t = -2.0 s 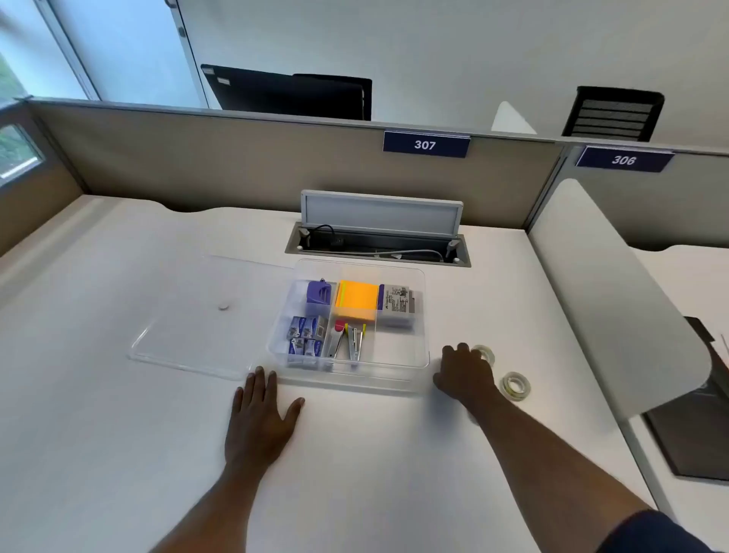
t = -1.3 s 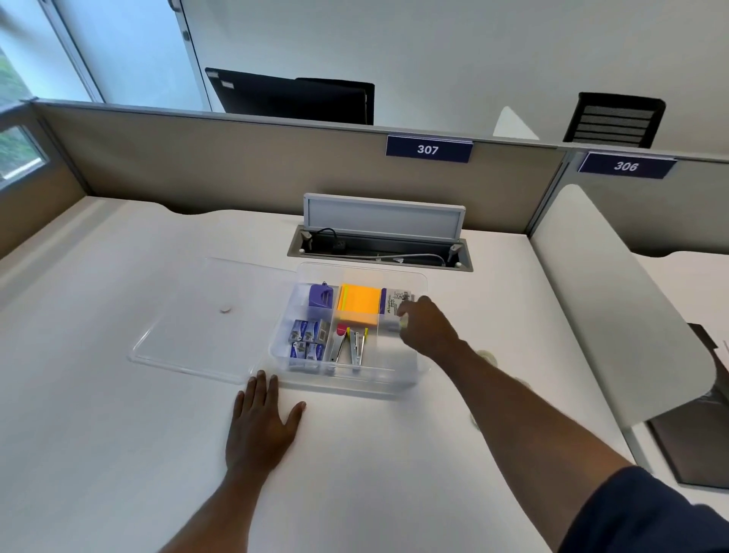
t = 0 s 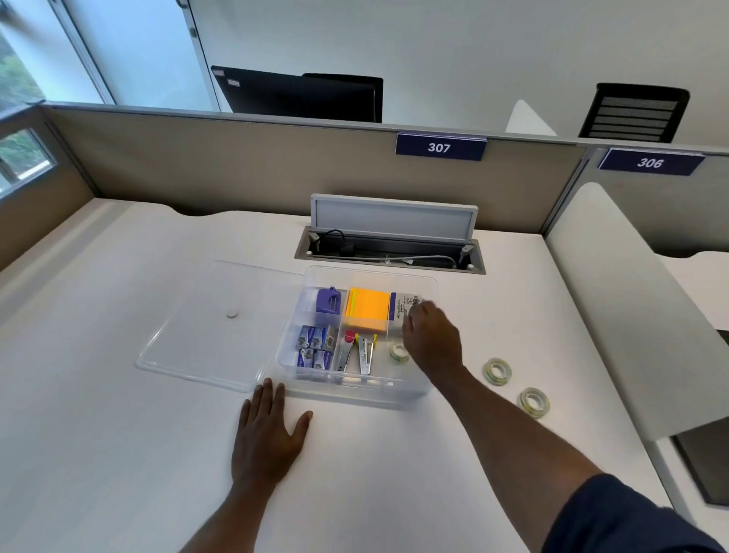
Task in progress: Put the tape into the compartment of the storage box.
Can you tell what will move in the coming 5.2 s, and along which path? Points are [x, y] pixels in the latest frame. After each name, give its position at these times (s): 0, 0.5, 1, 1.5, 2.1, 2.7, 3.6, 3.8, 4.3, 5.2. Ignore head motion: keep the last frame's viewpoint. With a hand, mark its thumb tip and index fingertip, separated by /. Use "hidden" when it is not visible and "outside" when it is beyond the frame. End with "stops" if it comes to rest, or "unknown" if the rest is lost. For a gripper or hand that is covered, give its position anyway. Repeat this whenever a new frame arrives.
small clear tape roll: [497, 371] [451, 343] [407, 316] [394, 364] [401, 373] [401, 373] [401, 373] [401, 373] [401, 373] hidden
small clear tape roll: [496, 434] [496, 434] [496, 434] [496, 434] [496, 434] [496, 434] [496, 434] [496, 434] [465, 404] [411, 350]
right hand: [411, 319]/[414, 319] [482, 373]/[479, 365] [415, 327]/[401, 310] [395, 369]/[389, 356] [489, 352]/[502, 343] [467, 344]/[463, 331] [467, 352]/[469, 339] [480, 380]/[490, 377] [490, 405]/[485, 400] [407, 353]/[408, 340]

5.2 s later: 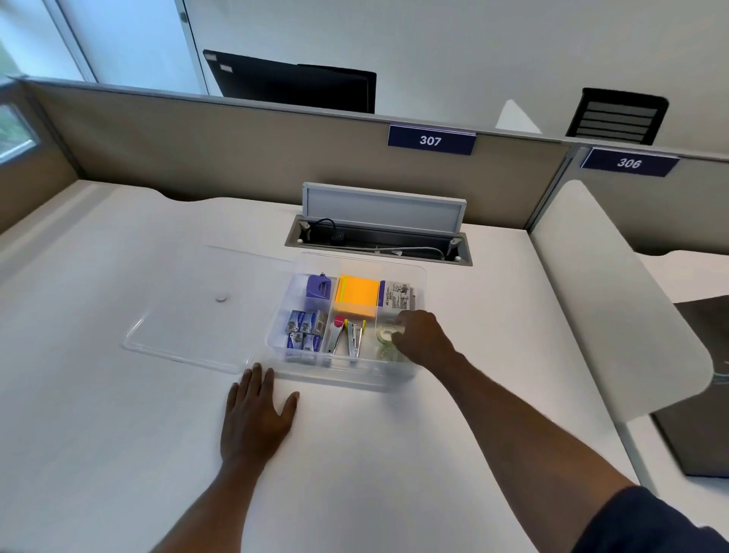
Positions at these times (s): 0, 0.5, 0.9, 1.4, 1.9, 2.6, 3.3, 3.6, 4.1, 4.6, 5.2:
right hand: [395, 337]/[396, 325] [405, 333]/[402, 327] [402, 331]/[402, 326] [393, 340]/[396, 330] [397, 338]/[395, 329] [393, 334]/[393, 324] [385, 328]/[382, 320] [382, 334]/[389, 323] stops

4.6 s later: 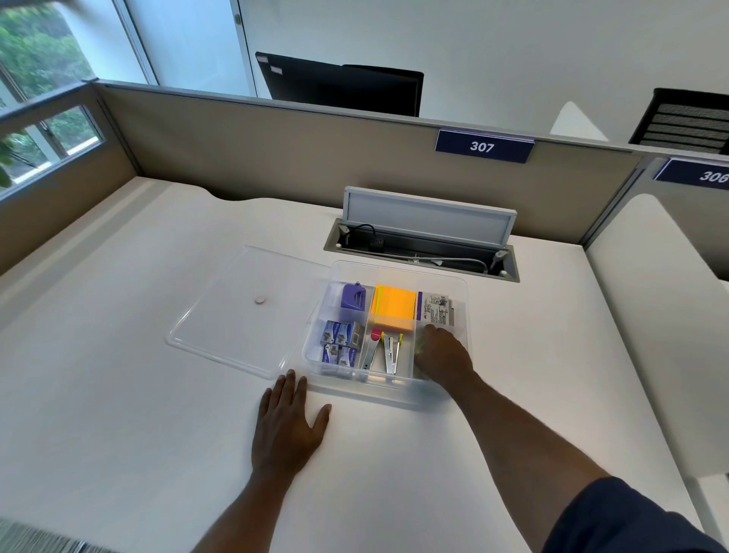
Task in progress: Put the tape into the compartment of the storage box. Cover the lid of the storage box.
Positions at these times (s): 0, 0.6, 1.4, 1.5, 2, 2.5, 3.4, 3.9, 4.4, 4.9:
left hand: [325, 406]/[300, 379] [326, 407]/[301, 380] [325, 406]/[300, 380] [325, 406]/[301, 379] [325, 407]/[301, 381] [325, 407]/[300, 381] [325, 407]/[301, 380] [325, 407]/[300, 381] [325, 406]/[301, 378] [265, 359]/[267, 365]
right hand: [417, 352]/[423, 338] [418, 350]/[429, 336] [425, 346]/[434, 333] [429, 345]/[437, 333] [433, 363]/[438, 348] [422, 357]/[431, 340] [431, 359]/[435, 353] [434, 359]/[434, 355] [444, 321]/[445, 322] [351, 285]/[350, 290]

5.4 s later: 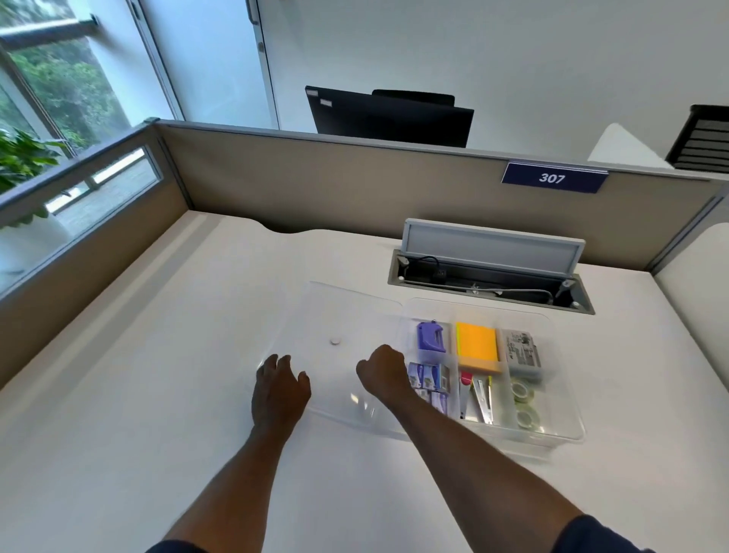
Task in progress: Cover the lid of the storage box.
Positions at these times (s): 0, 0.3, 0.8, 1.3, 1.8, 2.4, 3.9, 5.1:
clear plastic box lid: [334, 351] [334, 348] [311, 338] [352, 221] [420, 273] [463, 313] [477, 365] [479, 366]
left hand: [302, 377]/[287, 362] [295, 366]/[272, 362] [253, 325]/[240, 345] [294, 236]/[289, 249] [355, 286]/[359, 277] [441, 345]/[412, 300] [409, 368]/[401, 353] [407, 339]/[404, 372]
right hand: [369, 365]/[376, 366] [363, 371]/[382, 369] [360, 351]/[368, 349] [416, 276]/[411, 289] [522, 266]/[488, 279] [531, 328]/[518, 326] [574, 387]/[567, 388] [575, 354]/[567, 375]

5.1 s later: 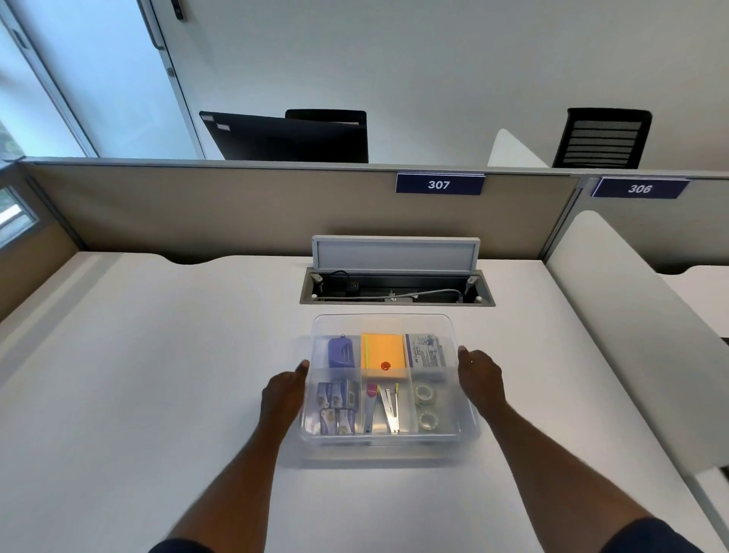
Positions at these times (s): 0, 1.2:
left hand: [305, 361]/[305, 395] [318, 312]/[321, 325]
right hand: [465, 349]/[464, 370] [449, 315]/[440, 316]

